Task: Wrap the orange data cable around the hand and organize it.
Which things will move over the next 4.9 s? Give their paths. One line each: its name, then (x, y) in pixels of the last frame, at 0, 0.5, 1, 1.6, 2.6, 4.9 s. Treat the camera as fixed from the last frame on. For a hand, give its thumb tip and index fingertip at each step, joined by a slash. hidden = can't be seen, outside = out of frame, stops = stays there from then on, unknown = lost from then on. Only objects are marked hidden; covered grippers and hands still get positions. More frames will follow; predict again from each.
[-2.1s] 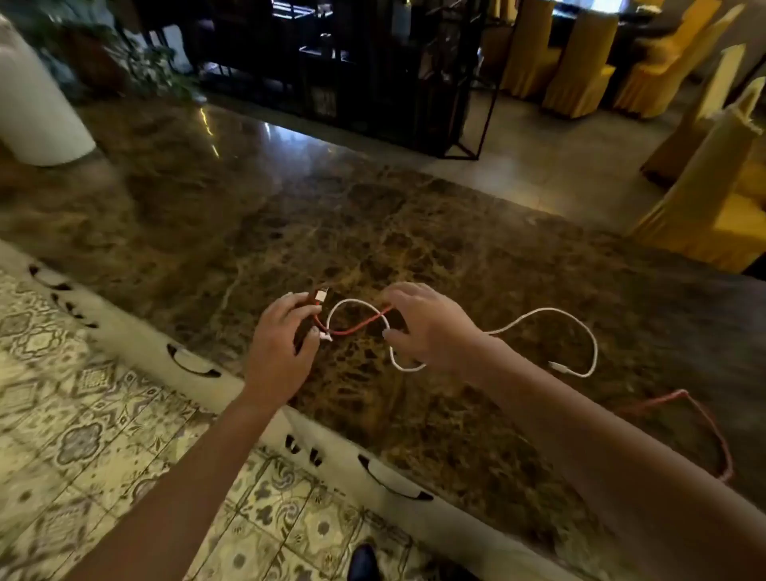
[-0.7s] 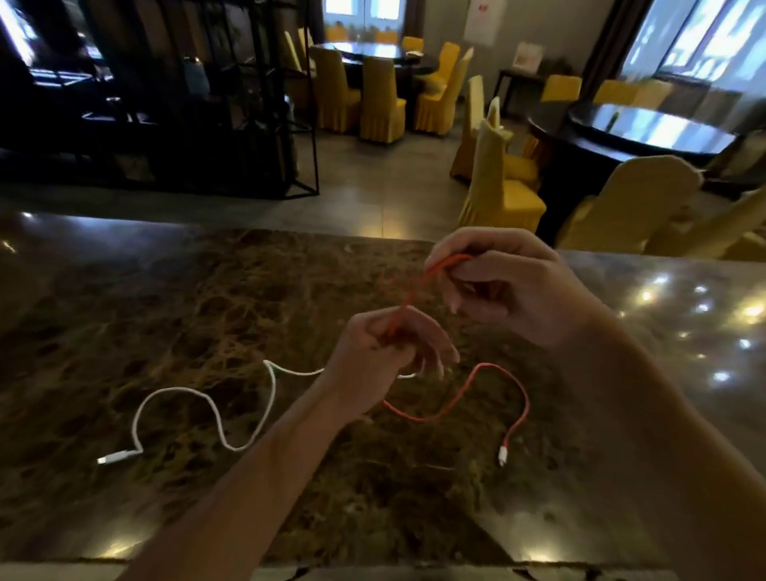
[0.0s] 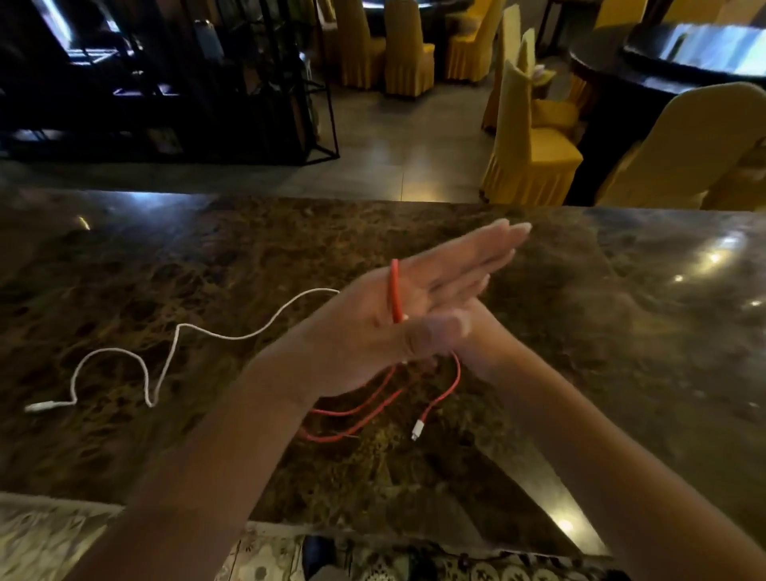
orange data cable: (393, 365) (391, 328) (391, 297) (398, 318) (373, 305) (380, 293)
left hand: (494, 315)/(497, 245) (374, 257)/(393, 249) (393, 293)/(436, 338) (446, 354)/(475, 368) (303, 200)/(409, 232) (375, 227)/(432, 248)
right hand: (403, 308)/(418, 335) (377, 339)/(402, 355) (400, 272)/(397, 299) (384, 268)/(396, 307) (380, 348)/(399, 375) (411, 348)/(400, 359)

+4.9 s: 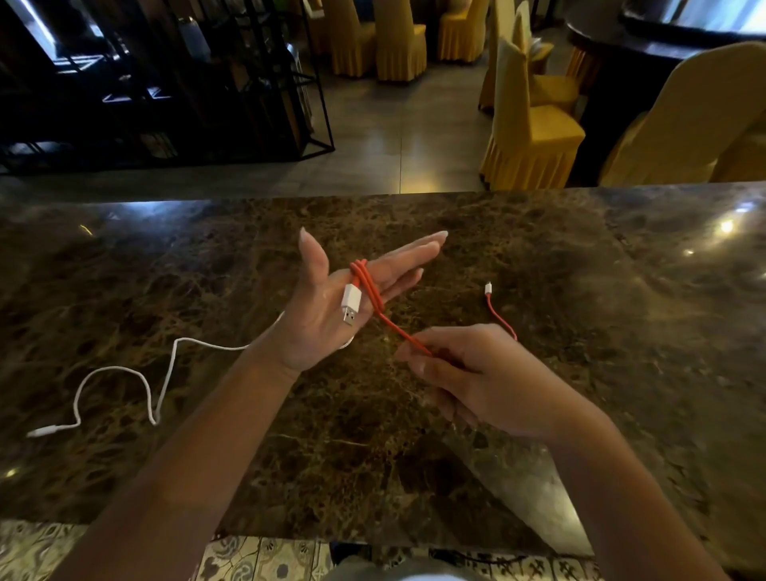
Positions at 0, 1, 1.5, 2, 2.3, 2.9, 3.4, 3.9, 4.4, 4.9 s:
orange data cable: (376, 302) (433, 394) (396, 289) (350, 258) (373, 247) (433, 368) (404, 299) (393, 297) (399, 300) (405, 309)
right hand: (412, 357)/(401, 369) (399, 323)/(425, 346) (392, 335)/(422, 385) (447, 276)/(465, 318) (429, 291)/(448, 338) (419, 299)/(422, 318) (401, 348)/(406, 386) (413, 406)/(395, 353) (430, 307)/(446, 349) (428, 321)/(409, 316)

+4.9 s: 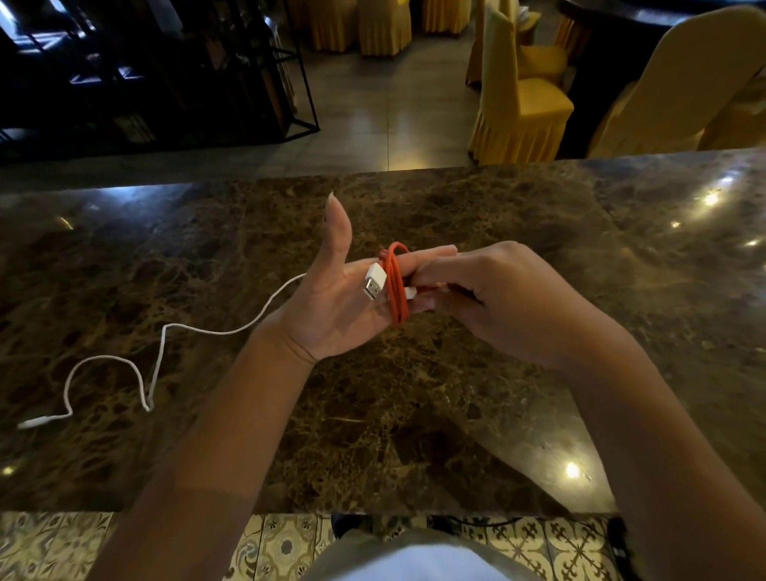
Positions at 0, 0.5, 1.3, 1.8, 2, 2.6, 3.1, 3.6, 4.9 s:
orange data cable: (396, 284) (372, 304) (332, 272) (284, 264) (357, 294) (442, 367) (361, 267) (390, 284) (392, 284)
left hand: (355, 209)/(455, 261) (360, 244)/(430, 244) (328, 248)/(360, 206) (292, 245)/(294, 217) (364, 257)/(379, 260) (436, 350)/(516, 386) (264, 199)/(405, 210) (351, 232)/(437, 243) (322, 233)/(411, 240)
right hand: (420, 295)/(401, 291) (446, 263)/(471, 262) (484, 191)/(469, 204) (467, 329)/(457, 353) (446, 288)/(423, 314) (428, 202)/(421, 230) (411, 339)/(399, 366) (413, 297)/(420, 316) (414, 283)/(406, 266)

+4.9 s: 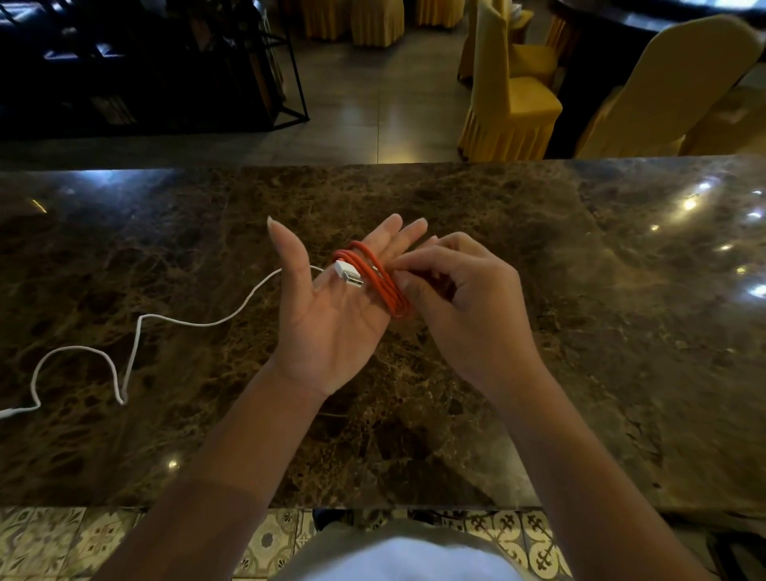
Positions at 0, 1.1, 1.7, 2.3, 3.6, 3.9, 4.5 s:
orange data cable: (377, 278) (345, 285) (342, 286) (354, 291) (318, 252) (304, 272) (374, 283)
left hand: (306, 224)/(398, 234) (288, 246)/(379, 257) (282, 250)/(365, 267) (282, 246)/(362, 257) (252, 197)/(299, 201) (292, 239)/(332, 229) (376, 259)/(396, 239)
right hand: (400, 278)/(392, 260) (363, 315)/(356, 296) (362, 334)/(371, 287) (343, 309)/(354, 289) (332, 346)/(374, 382) (353, 316)/(402, 366) (387, 336)/(436, 391)

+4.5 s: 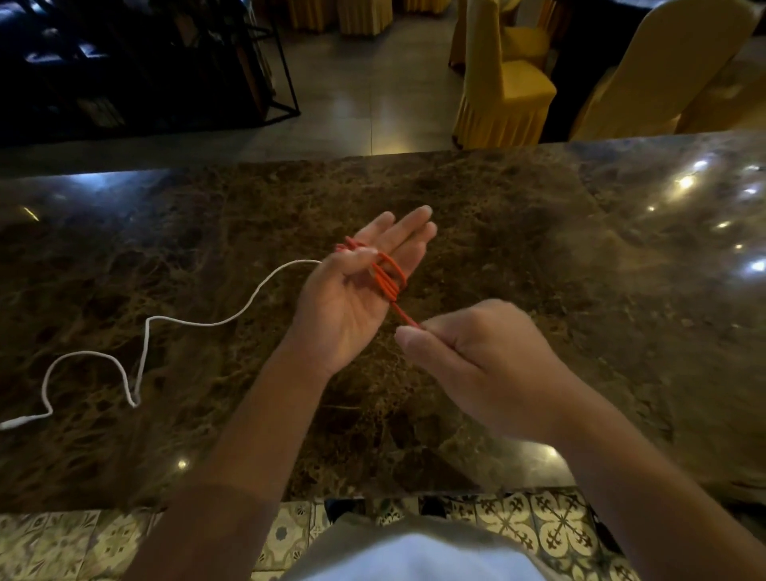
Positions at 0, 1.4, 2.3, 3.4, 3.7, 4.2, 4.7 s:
orange data cable: (384, 274) (412, 306) (396, 303) (395, 294) (394, 299) (414, 309) (405, 282)
left hand: (385, 250)/(402, 229) (402, 268)/(444, 245) (366, 276)/(417, 267) (377, 262)/(405, 236) (372, 263)/(401, 244) (401, 270)/(450, 274) (382, 252)/(418, 247)
right hand: (401, 326)/(453, 379) (423, 290)/(396, 269) (381, 321)/(376, 302) (408, 280)/(416, 268) (391, 321)/(381, 295) (415, 332)/(410, 323) (400, 289)/(394, 292)

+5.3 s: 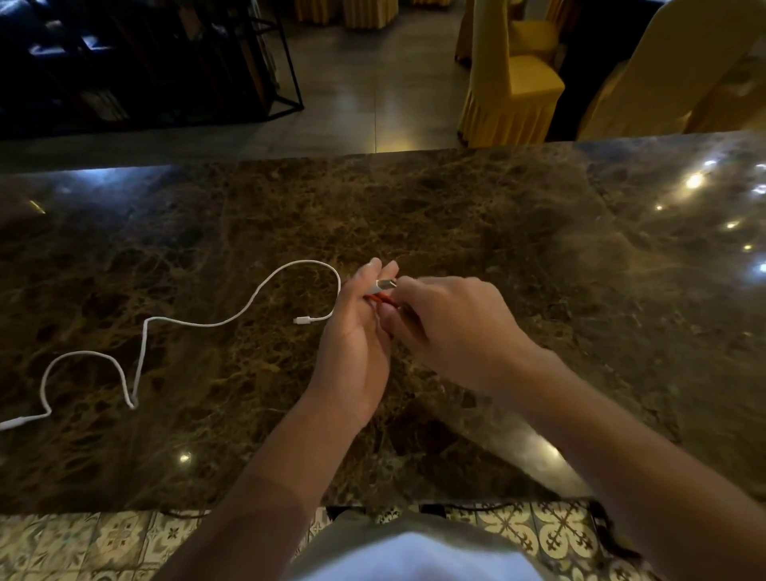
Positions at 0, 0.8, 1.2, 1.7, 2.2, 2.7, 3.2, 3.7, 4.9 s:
orange data cable: (383, 297) (385, 293) (385, 298) (382, 299) (415, 360) (410, 362) (428, 333) (440, 333) (419, 402)
left hand: (381, 268)/(387, 259) (373, 275)/(410, 239) (398, 287)/(424, 256) (411, 286)/(435, 297) (436, 318)/(412, 375) (419, 319)/(407, 387) (422, 281)/(423, 338) (419, 300)/(438, 297) (396, 393)/(392, 362)
right hand: (379, 299)/(392, 311) (409, 284)/(411, 294) (390, 327)/(409, 304) (401, 320)/(423, 326) (410, 285)/(399, 320) (399, 323)/(413, 349) (424, 316)/(435, 323) (445, 299)/(452, 313) (465, 405)/(460, 375)

